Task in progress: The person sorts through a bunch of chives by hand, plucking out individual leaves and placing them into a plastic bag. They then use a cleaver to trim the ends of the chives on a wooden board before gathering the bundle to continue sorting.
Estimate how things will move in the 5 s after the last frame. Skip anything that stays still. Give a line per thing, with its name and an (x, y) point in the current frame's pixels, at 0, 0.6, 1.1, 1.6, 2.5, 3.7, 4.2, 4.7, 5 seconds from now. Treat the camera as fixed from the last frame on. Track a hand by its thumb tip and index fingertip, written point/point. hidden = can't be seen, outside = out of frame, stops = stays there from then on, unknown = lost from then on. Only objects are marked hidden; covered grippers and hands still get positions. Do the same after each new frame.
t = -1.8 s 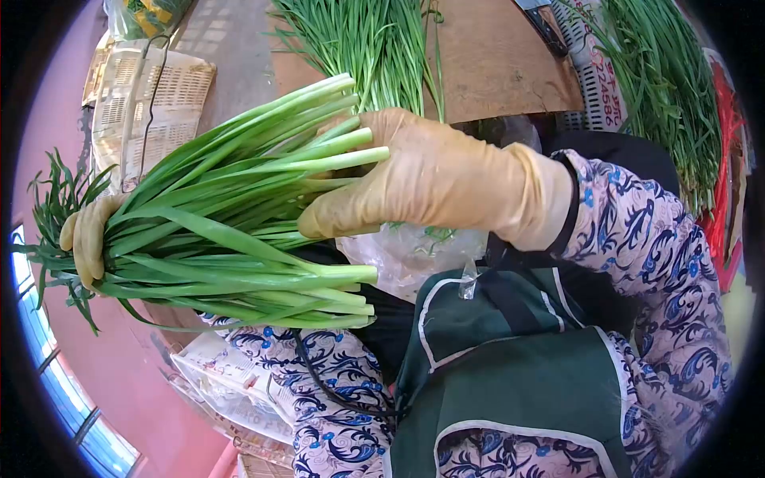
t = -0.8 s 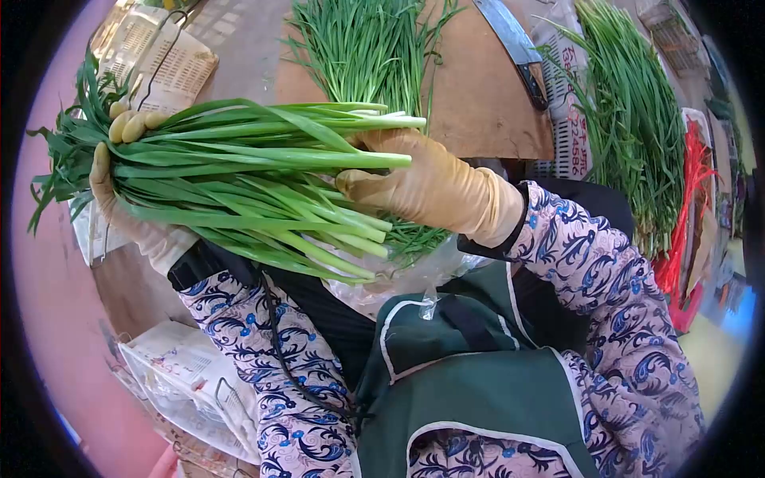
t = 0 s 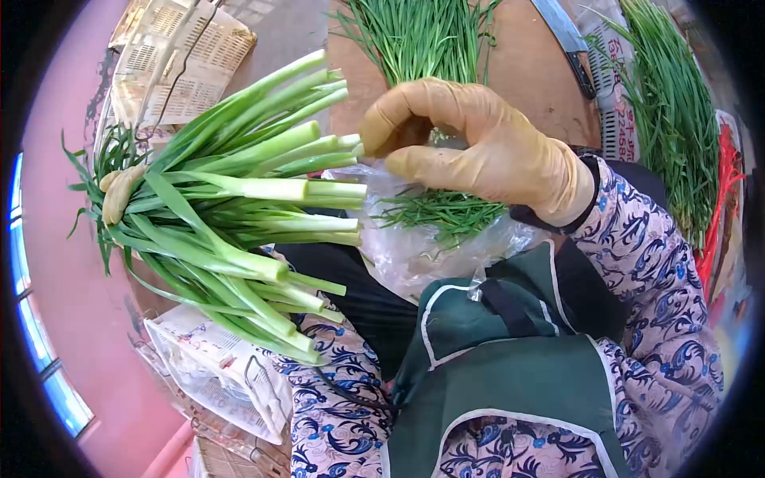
bunch of green chives: (215, 203) (213, 142) (246, 127) (252, 119) (239, 133) (237, 132) (199, 132) (205, 148) (238, 122)
left hand: (105, 216)/(107, 187) (141, 180)/(147, 149) (145, 145)/(156, 125) (154, 116)/(170, 103) (133, 139)/(144, 119) (125, 148)/(137, 127) (126, 178)/(135, 148) (134, 159)/(142, 133) (135, 150)/(143, 128)
right hand: (388, 169)/(384, 157) (345, 183)/(318, 140) (367, 141)/(329, 115) (379, 146)/(357, 133) (451, 167)/(436, 153) (455, 175)/(455, 169) (421, 171)/(403, 150) (356, 195)/(330, 155) (355, 168)/(322, 112)

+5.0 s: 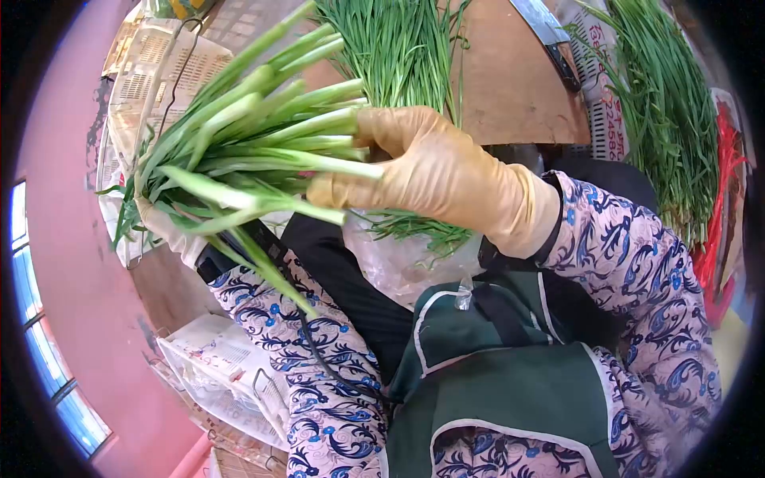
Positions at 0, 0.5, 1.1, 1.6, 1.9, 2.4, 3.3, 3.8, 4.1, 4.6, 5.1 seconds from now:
bunch of green chives: (233, 149) (240, 141) (235, 146) (204, 171) (183, 169) (197, 179) (206, 220) (225, 209) (214, 212) (217, 227) (213, 239)
single chive leaf: hidden hidden (318, 165) (350, 193) hidden hidden hidden hidden hidden hidden hidden
left hand: (140, 180)/(146, 159) (131, 174)/(141, 145) (112, 188)/(117, 153) (104, 232)/(103, 206) (118, 237)/(122, 211) (115, 227)/(114, 210) (104, 249)/(105, 238) (99, 238)/(89, 198) (100, 231)/(93, 191) (90, 238)/(86, 232) (89, 253)/(99, 257)
right hand: (314, 197)/(290, 148) (339, 134)/(316, 128) (344, 144)/(324, 140) (431, 190)/(434, 188) (482, 182)/(480, 174) (364, 317)/(309, 284) (410, 117)/(392, 107) (379, 131)/(365, 88) (378, 224)/(329, 188) (397, 269)/(358, 262) (410, 315)/(385, 308)

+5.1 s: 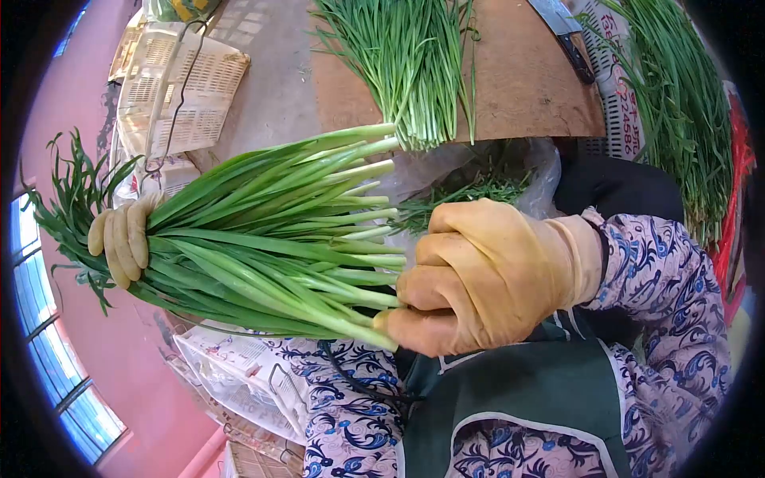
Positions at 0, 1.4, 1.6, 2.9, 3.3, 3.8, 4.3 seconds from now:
bunch of green chives: (227, 239) (241, 218) (216, 215) (257, 143) (377, 105) (460, 126) (485, 85)
left hand: (101, 259)/(111, 263) (110, 254)/(100, 208) (112, 252)/(111, 228) (172, 115)/(191, 94) (349, 58)/(358, 50) (354, 83)/(368, 66) (517, 195)/(529, 153)
right hand: (429, 317)/(404, 311) (429, 193)/(426, 193) (503, 195)/(497, 189) (384, 206)/(358, 47) (390, 179)/(368, 113) (442, 112)/(413, 98) (480, 45)/(445, 57)

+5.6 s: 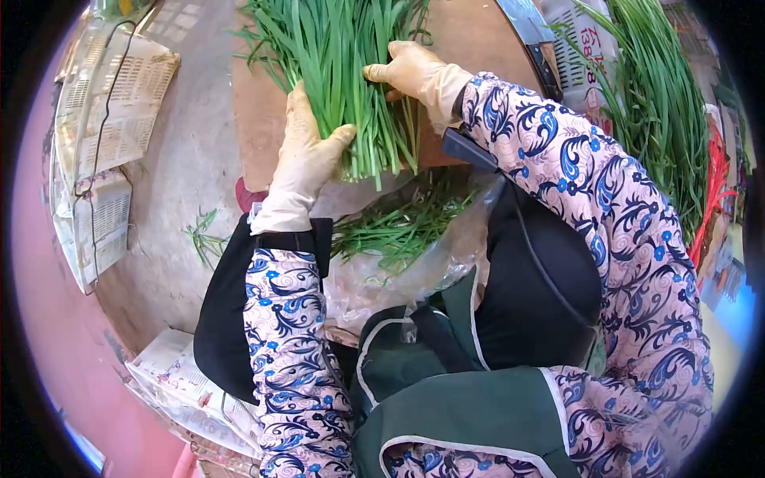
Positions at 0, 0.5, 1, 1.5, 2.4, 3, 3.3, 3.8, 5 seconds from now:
bunch of green chives: (341, 66) (340, 86) (349, 83) stops
single chive leaf: hidden hidden hidden (396, 95) (402, 137) (386, 258) (419, 269) stops
left hand: (345, 126)/(302, 82) (329, 124)/(268, 90) (381, 207)/(359, 116) (376, 186)/(361, 104) unknown
right hand: (358, 71)/(383, 66) (383, 104)/(397, 104) (375, 115)/(385, 115) (387, 130)/(391, 120) (416, 184)/(405, 177) (414, 252)/(400, 247) (394, 172)/(406, 161) (390, 145)/(403, 148) (450, 231)/(443, 224)

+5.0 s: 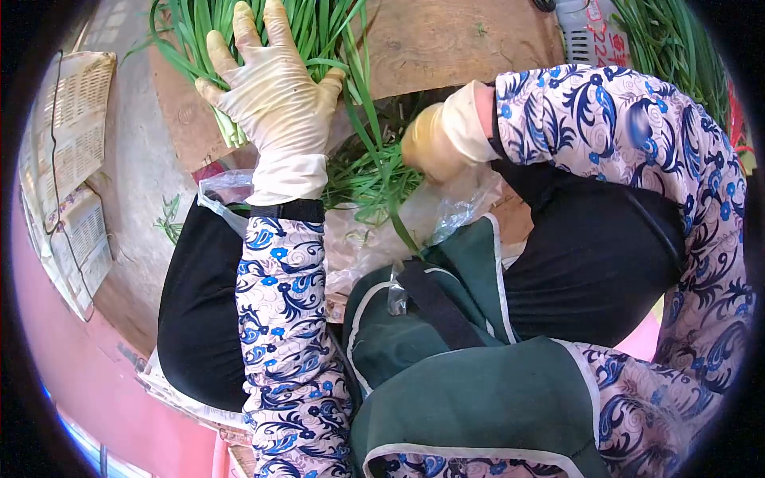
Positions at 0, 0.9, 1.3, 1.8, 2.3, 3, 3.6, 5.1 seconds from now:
bunch of green chives: (269, 24) (269, 24) (269, 24) (269, 24) (269, 24) (269, 24) outside outside
left hand: (330, 66)/outside (327, 66)/outside (309, 64)/outside (217, 53)/(198, 48) (269, 157)/(267, 151) (242, 90)/(187, 102) (172, 46)/(197, 50) (262, 37)/(209, 24)
right hand: (434, 174)/(425, 165) (359, 201)/(330, 206) (412, 153)/(400, 144) (447, 142)/(452, 141) (420, 135)/(437, 134) (348, 37)/(354, 51) (360, 31)/(371, 51) (322, 28)/(320, 38)

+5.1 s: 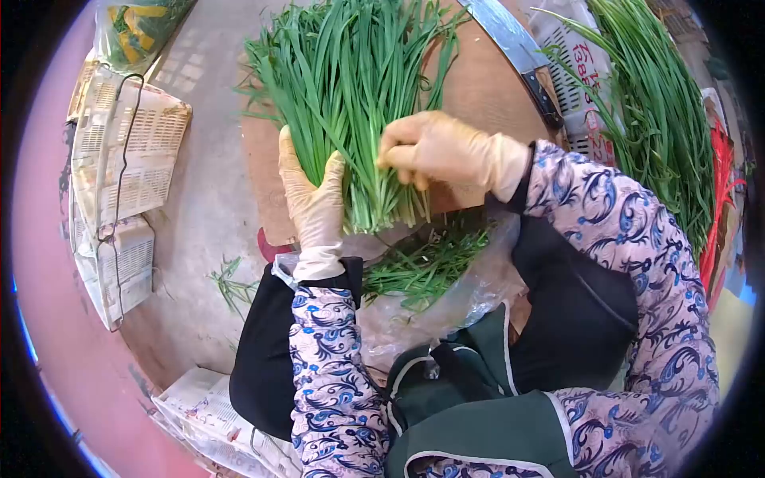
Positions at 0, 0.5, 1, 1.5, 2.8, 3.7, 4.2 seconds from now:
bunch of green chives: (353, 108) (356, 114) (362, 121) (361, 103) (353, 90) (361, 97) (351, 82)
left hand: (337, 156)/(291, 131) (362, 160)/(289, 142) (365, 158)/(292, 141) (375, 159)/(291, 139) (367, 179)/(353, 177) (393, 248)/(385, 244) (341, 209)/(288, 153)
right hand: (387, 160)/(384, 167) (378, 178)/(386, 184) (398, 179)/(416, 189) (383, 181)/(395, 172) (385, 165)/(372, 162) (368, 172)/(384, 158) (363, 127)/(373, 124)

